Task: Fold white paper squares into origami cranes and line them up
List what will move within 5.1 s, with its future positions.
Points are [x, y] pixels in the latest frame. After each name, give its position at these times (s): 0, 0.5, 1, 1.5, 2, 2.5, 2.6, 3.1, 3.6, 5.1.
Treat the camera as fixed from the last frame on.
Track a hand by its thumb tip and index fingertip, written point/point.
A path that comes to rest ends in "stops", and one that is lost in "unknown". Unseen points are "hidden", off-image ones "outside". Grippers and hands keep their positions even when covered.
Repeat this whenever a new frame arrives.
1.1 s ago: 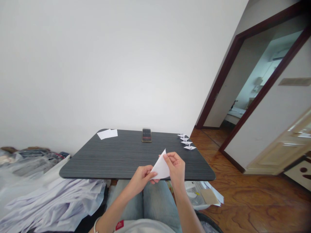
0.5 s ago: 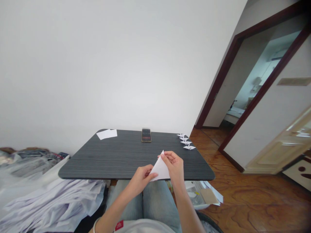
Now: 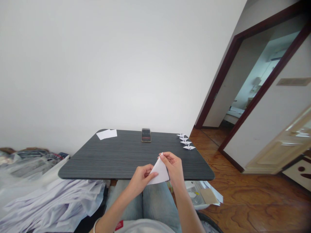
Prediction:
left hand: [159, 173]/[158, 176] [160, 170]/[159, 173] [160, 171]/[157, 174] [160, 173]/[157, 177] [159, 172]/[157, 175] [159, 173]/[156, 176] [159, 173]/[157, 177] [159, 174]/[156, 178] [159, 172]/[157, 173] [147, 169]/[146, 164]
right hand: [161, 155]/[160, 156] [159, 156]/[159, 158] [160, 157]/[159, 158] [162, 156]/[160, 159] [160, 158]/[159, 159] [160, 159]/[160, 161] [161, 159]/[161, 161] [165, 155]/[164, 159] [159, 160]/[160, 164] [167, 156]/[166, 160]

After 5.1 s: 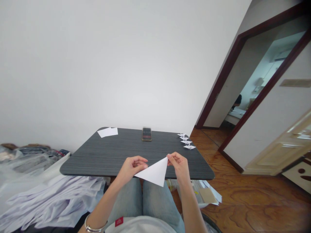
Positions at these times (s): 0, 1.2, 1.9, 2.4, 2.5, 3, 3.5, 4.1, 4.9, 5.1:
white origami paper square: [155, 173] [149, 162] [149, 166] [146, 163] [144, 161] stops
left hand: [148, 167]/[147, 163] [151, 172]/[153, 160] [145, 166]/[151, 168] [141, 161]/[146, 165] [137, 158]/[143, 161] [148, 173]/[150, 163] [149, 175]/[148, 164] [150, 176]/[148, 163] [150, 179]/[145, 164] [150, 180]/[147, 165]
right hand: [168, 155]/[167, 159] [159, 160]/[160, 162] [157, 158]/[154, 155] [154, 159]/[148, 156] [154, 159]/[149, 156] [157, 164]/[155, 159] [155, 169]/[151, 162] [154, 171]/[151, 162] [153, 171]/[150, 163] [153, 171]/[148, 163]

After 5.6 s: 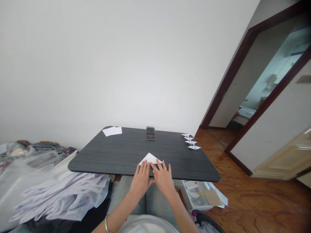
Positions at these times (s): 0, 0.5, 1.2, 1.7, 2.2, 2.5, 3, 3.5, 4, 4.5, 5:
left hand: [152, 178]/[150, 164] [153, 179]/[150, 164] [144, 177]/[140, 165] [141, 177]/[140, 165] [141, 177]/[141, 165] [140, 177]/[142, 165] [141, 178]/[142, 166] [138, 178]/[139, 167] [136, 179]/[136, 167] [152, 175]/[156, 163] [150, 174]/[155, 164]
right hand: [155, 171]/[151, 162] [155, 170]/[153, 162] [161, 170]/[163, 163] [159, 170]/[160, 163] [143, 174]/[143, 164] [143, 174]/[142, 164] [150, 173]/[154, 162] [153, 171]/[159, 162] stops

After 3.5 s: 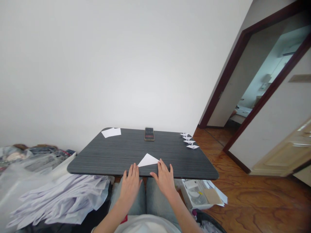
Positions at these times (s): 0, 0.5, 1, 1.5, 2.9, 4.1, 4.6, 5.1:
left hand: [137, 178]/[138, 167] [135, 179]/[135, 167] [151, 175]/[155, 163] [149, 174]/[153, 164] [126, 180]/[133, 167] [147, 175]/[148, 164] [145, 175]/[147, 164] [144, 174]/[149, 163]

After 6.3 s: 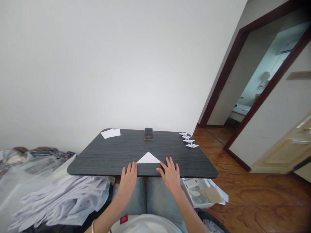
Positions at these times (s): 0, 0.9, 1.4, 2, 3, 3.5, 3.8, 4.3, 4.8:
white origami paper square: [148, 159] [148, 160] [149, 160] [149, 160] [153, 155] [150, 153] stops
left hand: [133, 175]/[137, 164] [143, 162]/[143, 157] [144, 162]/[144, 156] [145, 164]/[143, 159] [143, 159]/[141, 153] [143, 157]/[140, 150] [143, 156]/[135, 145] [151, 161]/[147, 153] [138, 157]/[131, 146]
right hand: [158, 168]/[161, 162] [159, 170]/[161, 162] [161, 167]/[162, 161] [157, 164]/[159, 160] [160, 160]/[163, 157] [173, 155]/[162, 157] [159, 161]/[159, 167] stops

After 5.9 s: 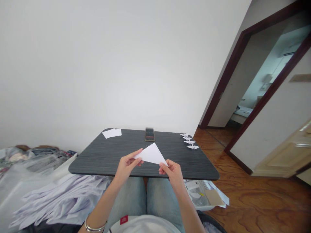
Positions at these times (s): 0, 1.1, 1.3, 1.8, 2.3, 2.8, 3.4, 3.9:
white origami paper square: [152, 155] [152, 164] [154, 168] [154, 168] [152, 167] [152, 163] [150, 164] [152, 167]
left hand: [141, 159]/[142, 149] [143, 163]/[141, 165] [145, 165]/[143, 168] [144, 166]/[145, 169] [142, 163]/[144, 163] [140, 162]/[143, 164] [138, 162]/[140, 162] [140, 165]/[142, 165]
right hand: [160, 163]/[161, 169] [165, 159]/[160, 166] [162, 161]/[160, 164] [161, 161]/[163, 167] [163, 159]/[165, 166] [164, 158]/[167, 161] [161, 166]/[158, 163] [159, 171]/[158, 168]

